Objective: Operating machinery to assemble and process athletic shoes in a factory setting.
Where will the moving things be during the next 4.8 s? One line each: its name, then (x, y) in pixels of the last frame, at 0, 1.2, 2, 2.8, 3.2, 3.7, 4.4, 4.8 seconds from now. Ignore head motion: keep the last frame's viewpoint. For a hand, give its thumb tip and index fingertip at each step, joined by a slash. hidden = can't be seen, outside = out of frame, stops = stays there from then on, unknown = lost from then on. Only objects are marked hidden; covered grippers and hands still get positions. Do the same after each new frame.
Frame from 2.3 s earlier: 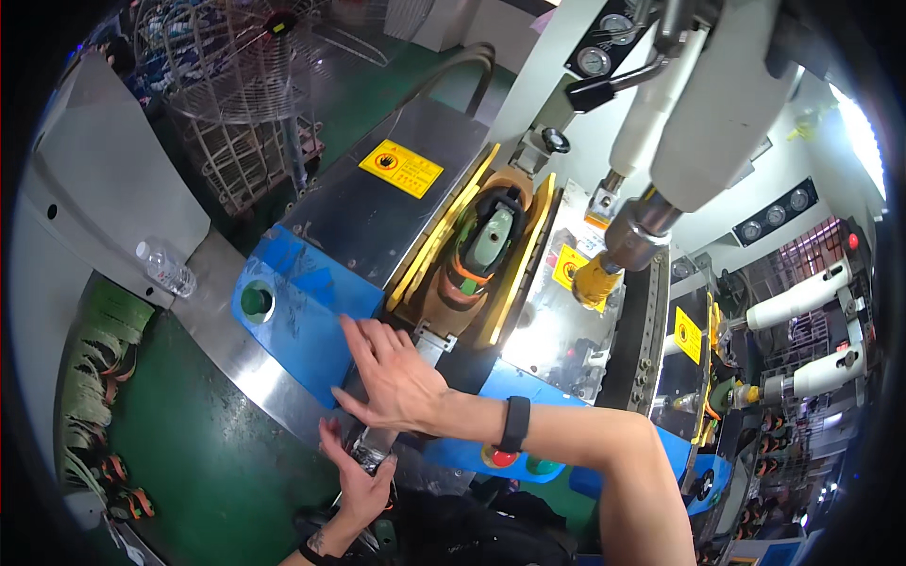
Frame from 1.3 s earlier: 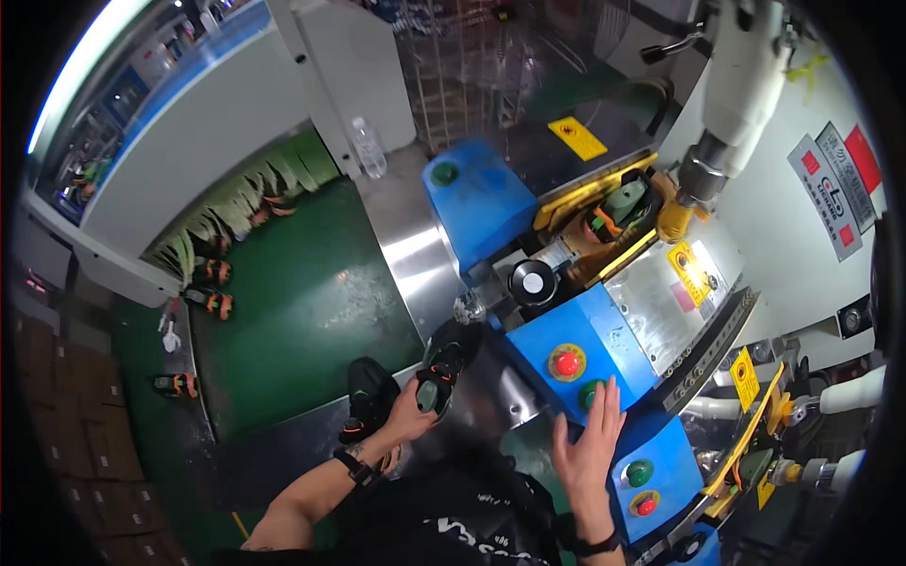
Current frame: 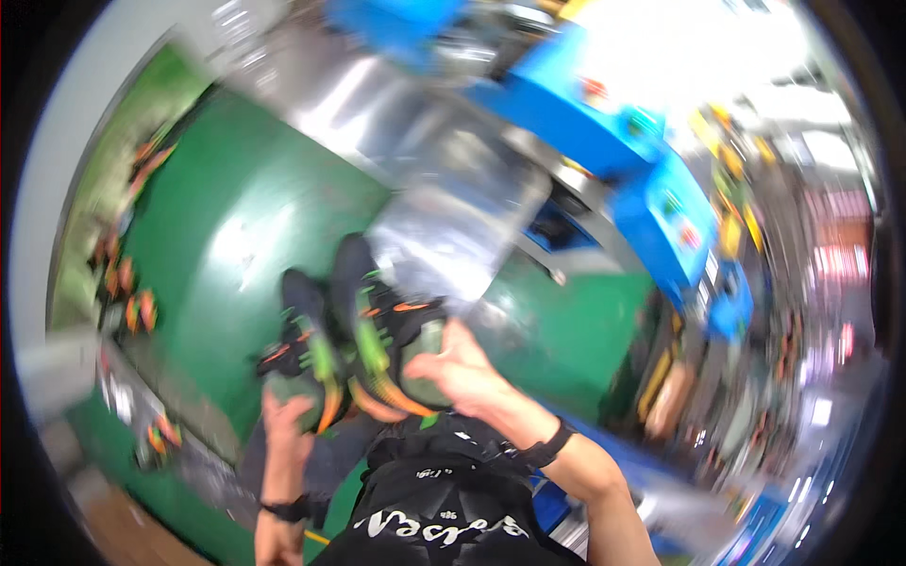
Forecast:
black, green and orange sneaker: (304, 354) outside hidden hidden hidden hidden hidden hidden
black, green and orange sneaker: (385, 333) outside hidden hidden hidden hidden hidden hidden
black, green and orange sneaker: (139, 311) (139, 311) (139, 311) (139, 311) (139, 311) (139, 311) (295, 289) (268, 235)
left hand: (312, 399)/(293, 372) outside (293, 417)/(297, 406) (340, 472)/(342, 468) (319, 452)/(324, 450) (171, 346)/(156, 347) (178, 344)/(171, 332) (223, 264)/(276, 195)
right hand: (414, 369)/(411, 318) outside (485, 473)/(488, 470) (496, 290)/(499, 283) (438, 242)/(438, 229) (98, 313)/(89, 278) (279, 315)/(282, 274) (372, 354)/(367, 226)

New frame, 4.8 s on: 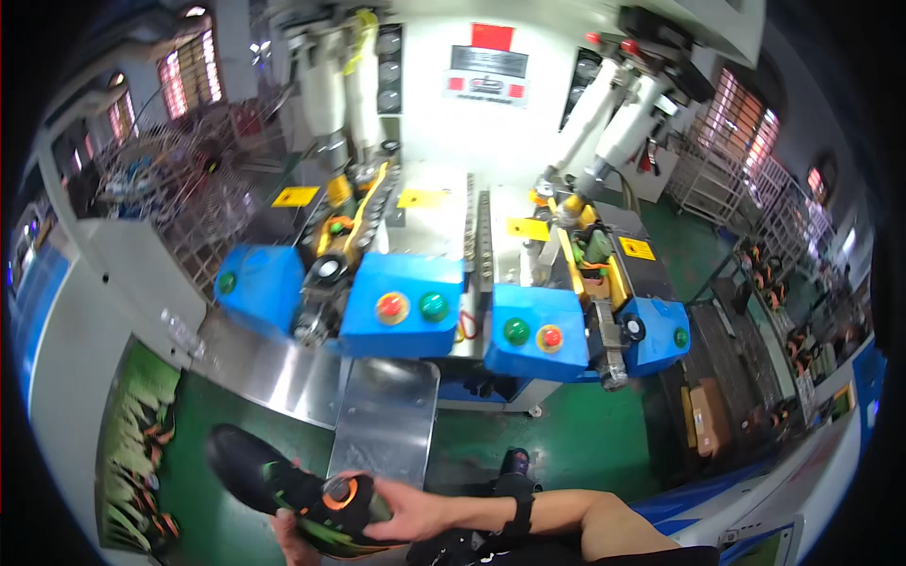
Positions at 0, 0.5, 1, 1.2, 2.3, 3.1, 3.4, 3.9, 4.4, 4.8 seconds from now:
black, green and orange sneaker: (595, 252) (595, 252) (589, 248) (611, 252) (459, 430) (376, 520) (336, 502) (316, 487) stops
black, green and orange sneaker: (297, 492) (655, 305) (680, 324) (666, 320) (602, 240) stops
black, green and orange sneaker: (159, 432) (159, 432) (159, 432) (159, 432) (159, 432) (159, 432) (159, 432) (159, 432) (181, 449) (250, 565)
left hand: (283, 510)/(292, 473) (600, 292)/(561, 280) (600, 237)/(595, 229) (601, 259)/(584, 249) (432, 472)/(432, 465) (388, 549)/(358, 549) (372, 513)/(341, 503) outside outside (229, 561)/(253, 544)
right hand: (366, 528)/(339, 477) (685, 340)/(674, 324) (700, 360)/(700, 335) (694, 345)/(688, 327) (559, 269)/(565, 250) (456, 493)/(441, 482) (409, 484)/(403, 472) (186, 461)/(164, 441) (196, 440)/(176, 419) outside

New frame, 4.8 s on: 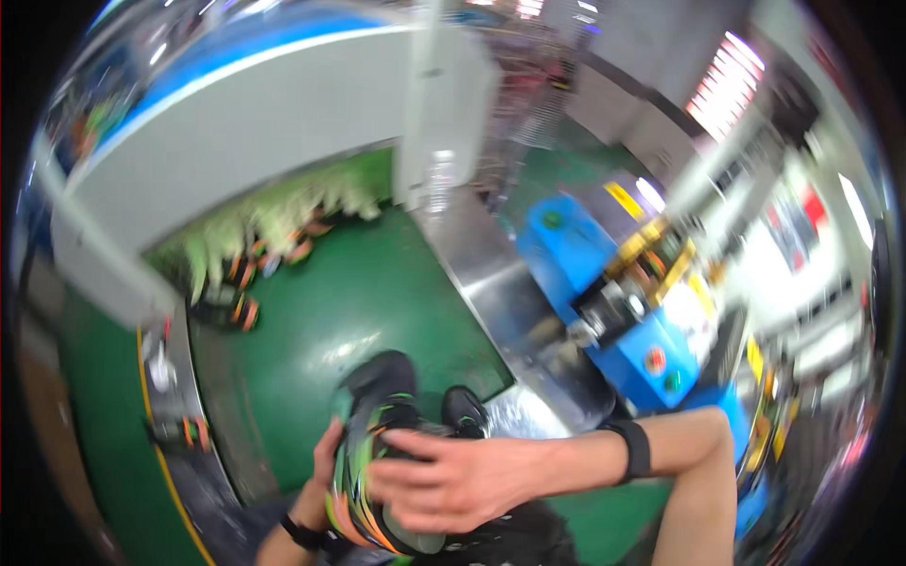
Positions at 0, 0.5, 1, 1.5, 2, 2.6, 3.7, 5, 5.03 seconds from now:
black, green and orange sneaker: (658, 259) (658, 259) (661, 254) (646, 229) (450, 351) (533, 403) (571, 493) outside outside
black, green and orange sneaker: (464, 413) (464, 413) (464, 413) (464, 413) (464, 413) (464, 413) hidden outside outside
black, green and orange sneaker: (379, 453) (592, 447) (684, 360) (682, 322) (656, 259) (652, 263) (681, 254) stops
left hand: (329, 417)/(382, 424) (566, 466)/(583, 433) (659, 259)/(649, 228) (612, 228)/(606, 204) (415, 378)/(415, 378) (533, 432)/(516, 405) (530, 557)/(517, 525) outside/(595, 559) outside
right hand: (432, 508)/(401, 496) (630, 494)/(624, 452) (700, 425)/(694, 406) (710, 358)/(702, 354) (673, 248)/(675, 255) (655, 255)/(665, 261) (590, 502)/(589, 483) outside outside

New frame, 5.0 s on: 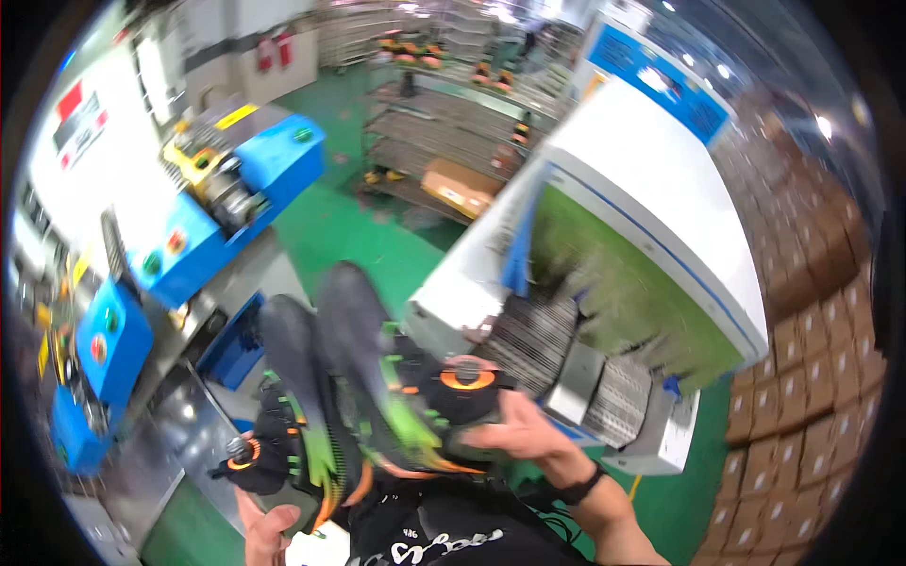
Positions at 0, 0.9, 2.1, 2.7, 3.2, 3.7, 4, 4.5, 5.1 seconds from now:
black, green and orange sneaker: (290, 417) (599, 306) hidden hidden hidden hidden hidden hidden hidden
black, green and orange sneaker: (403, 382) (686, 361) hidden hidden hidden hidden hidden hidden hidden
black, green and orange sneaker: (188, 159) (188, 159) (188, 159) (188, 159) (188, 159) (201, 165) (193, 159) (201, 372) (210, 402)
black, green and orange sneaker: hidden hidden outside outside (215, 226) (296, 154) (293, 157) (189, 171) (170, 164)
left hand: (296, 519)/(257, 448) (491, 406)/(496, 365) outside outside (191, 279)/(174, 288) (202, 153)/(199, 157) (187, 178)/(183, 178) (236, 406)/(230, 427) (224, 431)/(224, 434)
right hand: (469, 452)/(455, 379) (618, 404)/(636, 384) outside (222, 539)/(207, 527) (267, 235)/(254, 229) (336, 172)/(338, 163) (329, 171)/(332, 164) (198, 173)/(202, 168) (186, 182)/(189, 161)

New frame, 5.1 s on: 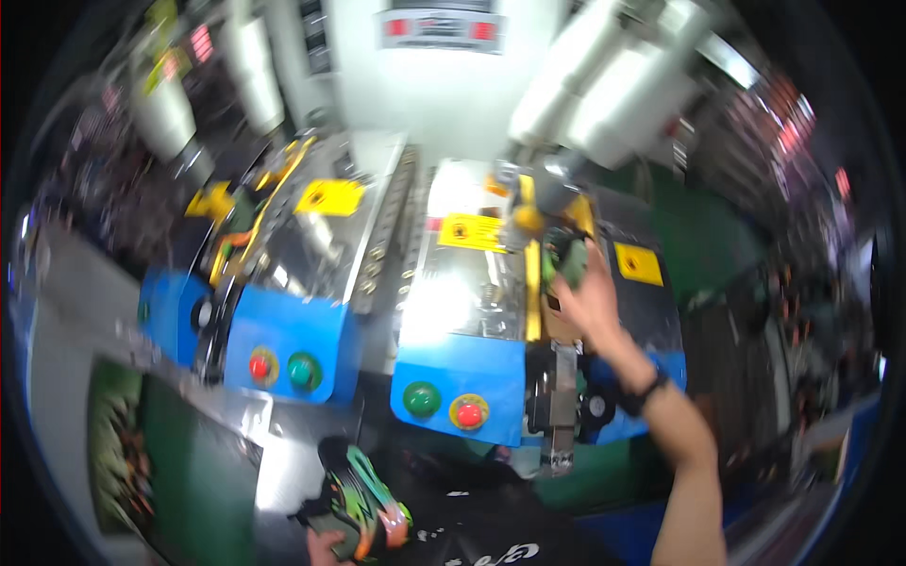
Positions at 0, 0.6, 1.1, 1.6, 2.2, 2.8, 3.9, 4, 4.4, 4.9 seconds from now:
black, green and orange sneaker: (354, 502) (329, 542) (268, 510) (260, 502) stops
black, green and orange sneaker: (241, 219) (241, 219) (241, 219) (241, 219) (241, 219) (241, 219) (241, 219) (241, 219) (241, 219) (265, 237)
black, green and orange sneaker: (563, 265) (583, 262) stops
black, green and orange sneaker: hidden hidden (133, 429) (133, 429) (146, 454) (213, 539) (250, 520) (248, 516) (297, 481) (291, 362)
left hand: (342, 533)/(337, 516) outside/(311, 556) (300, 526)/(279, 511) (210, 537)/(195, 534) (205, 533)/(200, 534) (208, 562)/(205, 536) outside/(224, 531) outside/(225, 528) (255, 492)/(247, 468) (277, 232)/(277, 212)
right hand: (554, 284)/(576, 252) (370, 504)/(358, 480) (332, 502)/(329, 493) (143, 466)/(126, 451) (150, 453)/(138, 436) outside/(229, 536) (278, 556)/(275, 519) (278, 556)/(275, 516) (340, 523)/(338, 474) (301, 428)/(323, 390)

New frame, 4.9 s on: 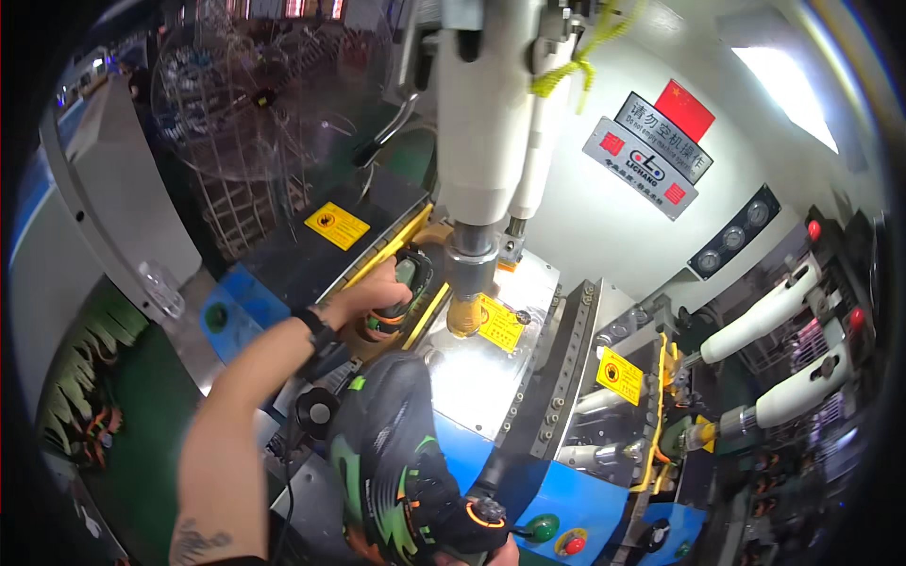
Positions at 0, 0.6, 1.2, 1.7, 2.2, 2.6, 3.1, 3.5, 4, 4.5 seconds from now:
black, green and orange sneaker: (396, 294) (191, 364) (267, 508) (305, 517) (313, 521) (280, 510) (280, 510) (280, 510) outside outside
black, green and orange sneaker: (411, 467) (387, 324) (412, 289) (394, 293) (396, 300) (381, 299) stops
left hand: (410, 294)/(409, 264) (152, 434)/(155, 402) (247, 543)/(241, 523) (326, 557)/(311, 532) (326, 564)/(296, 528) (269, 458)/(242, 425) (286, 432)/(259, 405) (296, 525)/(256, 488) outside/(300, 556) outside
right hand: (446, 556)/(465, 518) (410, 311)/(409, 314) (419, 255)/(429, 257) (390, 251)/(416, 251) (393, 277)/(428, 265) (356, 286)/(399, 260) (265, 395)/(274, 350) (383, 488)/(418, 450) outside/(423, 546) outside/(344, 561)

